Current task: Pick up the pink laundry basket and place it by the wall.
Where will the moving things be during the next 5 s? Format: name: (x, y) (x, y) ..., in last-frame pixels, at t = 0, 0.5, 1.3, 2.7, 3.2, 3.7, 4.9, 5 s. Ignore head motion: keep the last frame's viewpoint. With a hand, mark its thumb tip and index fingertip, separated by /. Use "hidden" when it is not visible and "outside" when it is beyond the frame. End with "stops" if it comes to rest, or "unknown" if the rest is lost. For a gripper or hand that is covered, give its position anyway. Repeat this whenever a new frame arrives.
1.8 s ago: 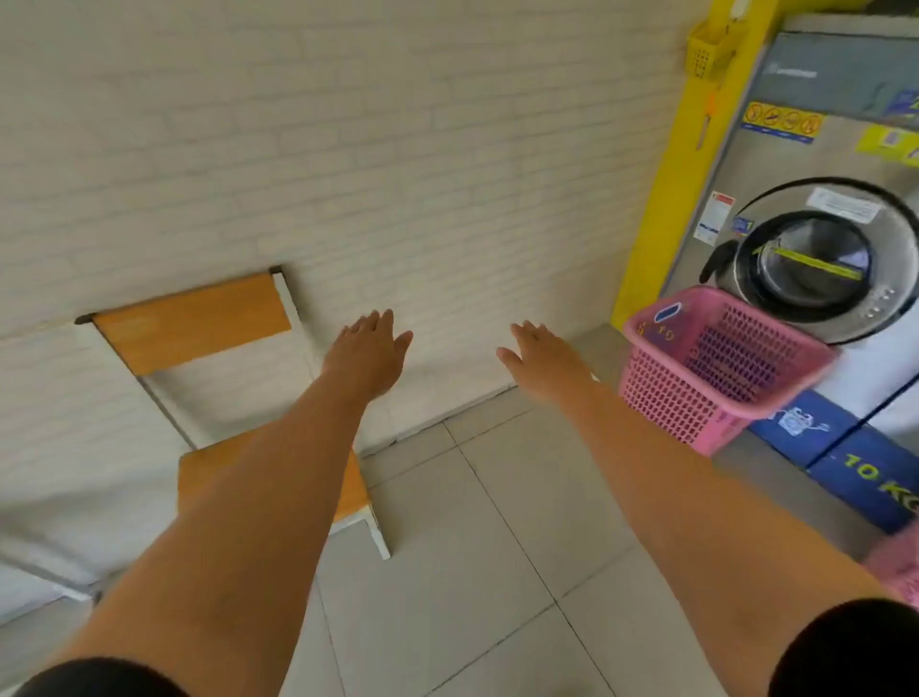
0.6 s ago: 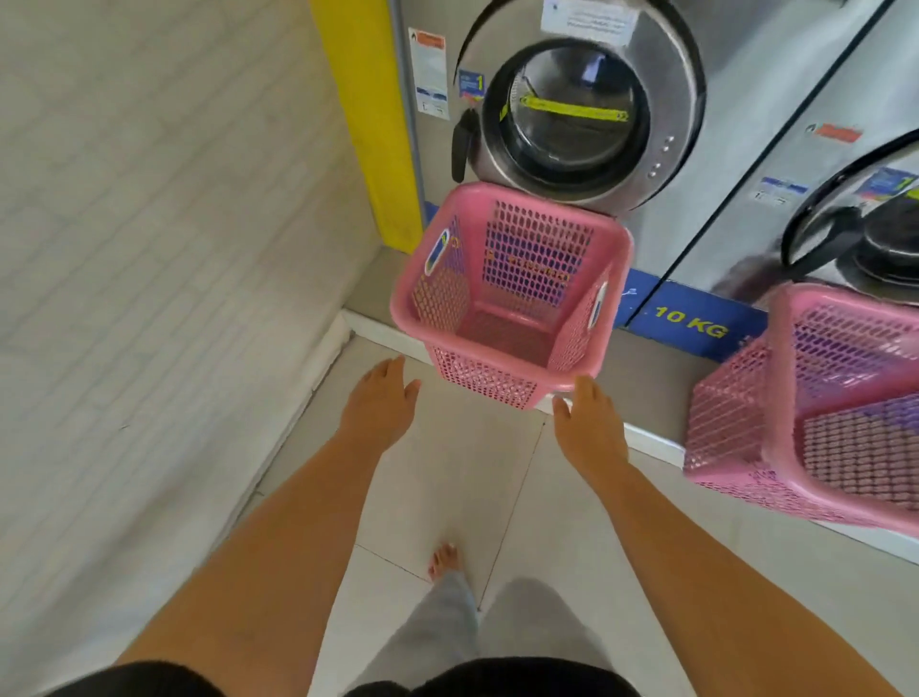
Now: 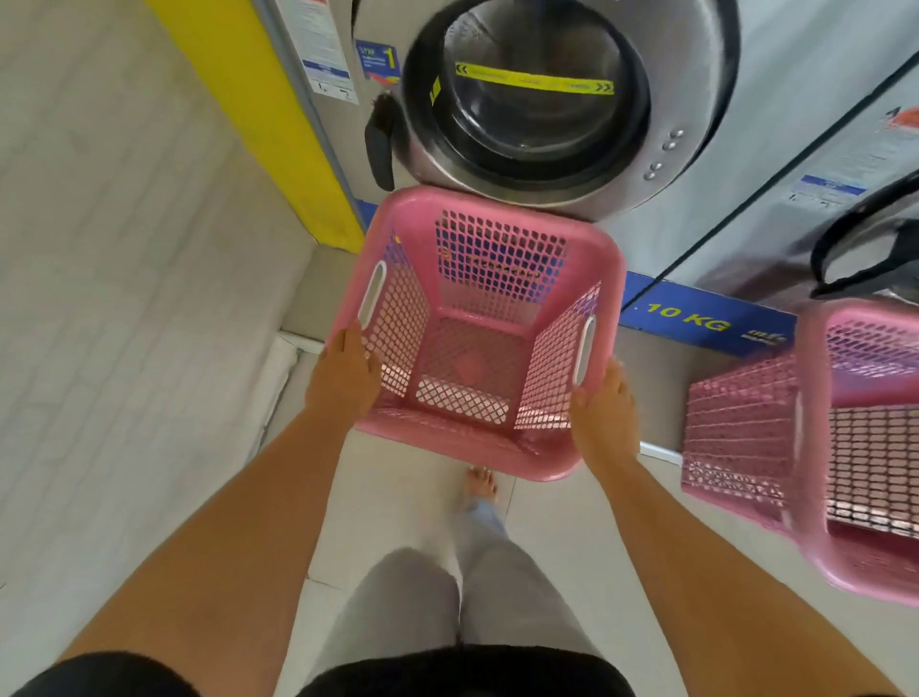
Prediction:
pink square laundry basket: (477, 333) (478, 348) (463, 378) (250, 643) (257, 624) (263, 610) (206, 606) (206, 606)
left hand: (375, 354)/(355, 329) (376, 301)/(351, 261) (322, 350)/(316, 307) outside outside outside outside outside
right hand: (580, 390)/(611, 365) (578, 354)/(616, 314) (582, 372)/(586, 317) (170, 658)/(106, 647) (193, 624)/(144, 616) (192, 613)/(147, 605) outside/(327, 633) outside/(388, 632)

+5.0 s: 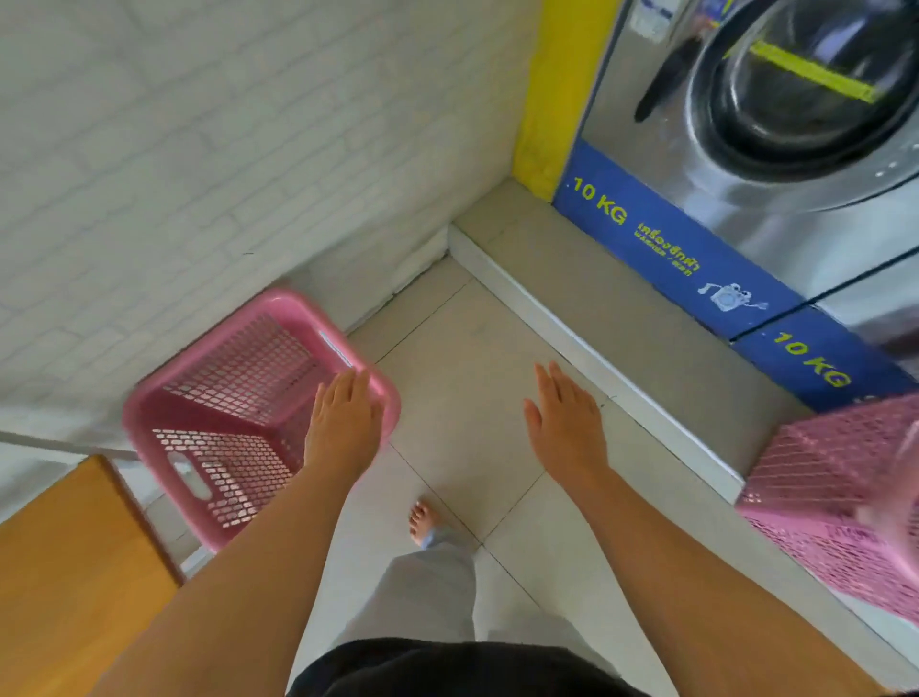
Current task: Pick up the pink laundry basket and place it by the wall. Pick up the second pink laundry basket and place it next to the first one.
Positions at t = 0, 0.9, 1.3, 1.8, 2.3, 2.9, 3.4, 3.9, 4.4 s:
pink square laundry basket: (844, 500) (844, 500) (844, 500) (852, 496) (836, 507) (817, 518) (672, 511) (415, 532) (195, 453)
left hand: (374, 397)/(362, 370) (893, 550)/(873, 499) outside outside outside (907, 479)/outside (676, 608)/(672, 548) outside outside
right hand: (530, 403)/(543, 366) outside outside outside outside outside outside (719, 569)/(716, 511) (397, 399)/(358, 345)

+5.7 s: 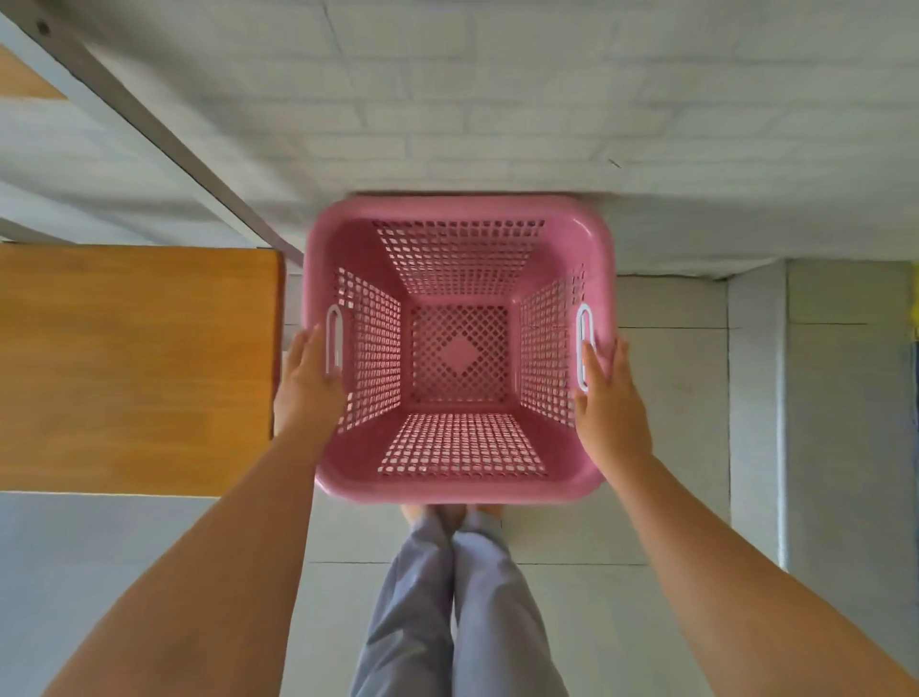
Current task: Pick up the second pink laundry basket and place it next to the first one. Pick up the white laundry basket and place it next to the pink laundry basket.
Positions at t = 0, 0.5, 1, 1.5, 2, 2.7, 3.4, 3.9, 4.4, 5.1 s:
pink square laundry basket: (459, 349) (461, 321) stops
left hand: (330, 370)/(321, 322) (370, 427)/(341, 377) (409, 598)/(392, 516) outside outside outside outside outside outside outside
right hand: (583, 388)/(595, 335) (600, 437)/(627, 380) outside/(754, 630) outside outside outside outside outside outside outside

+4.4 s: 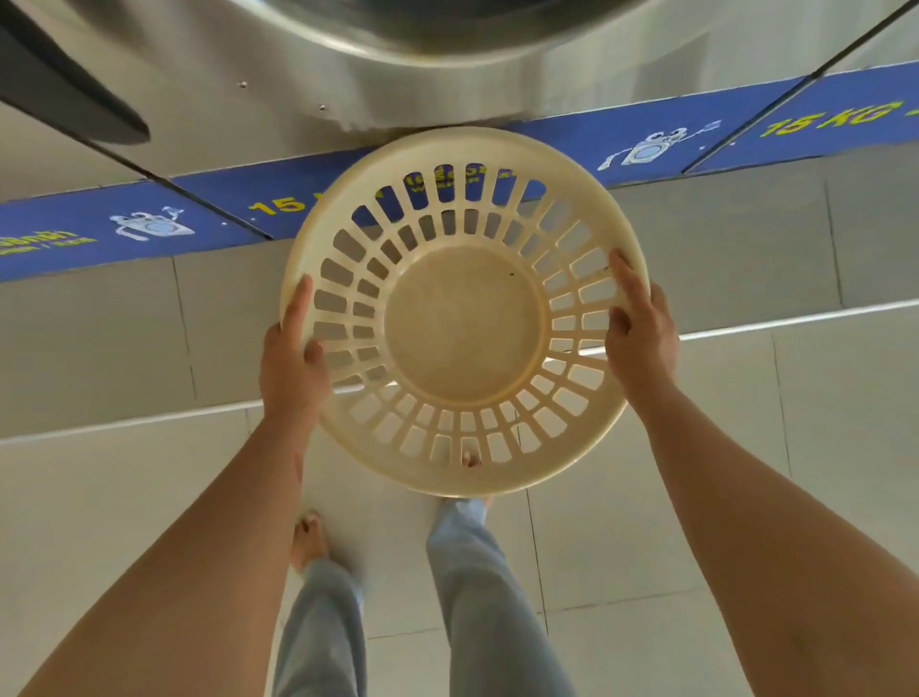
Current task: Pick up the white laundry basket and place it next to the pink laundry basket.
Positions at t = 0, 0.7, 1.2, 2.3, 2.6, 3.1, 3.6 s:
white round laundry basket: (464, 312) (285, 464) outside outside outside outside outside
left hand: (307, 342)/(297, 278) outside outside outside outside outside outside
right hand: (623, 313)/(619, 256) (464, 442)/(412, 347) outside outside outside outside outside

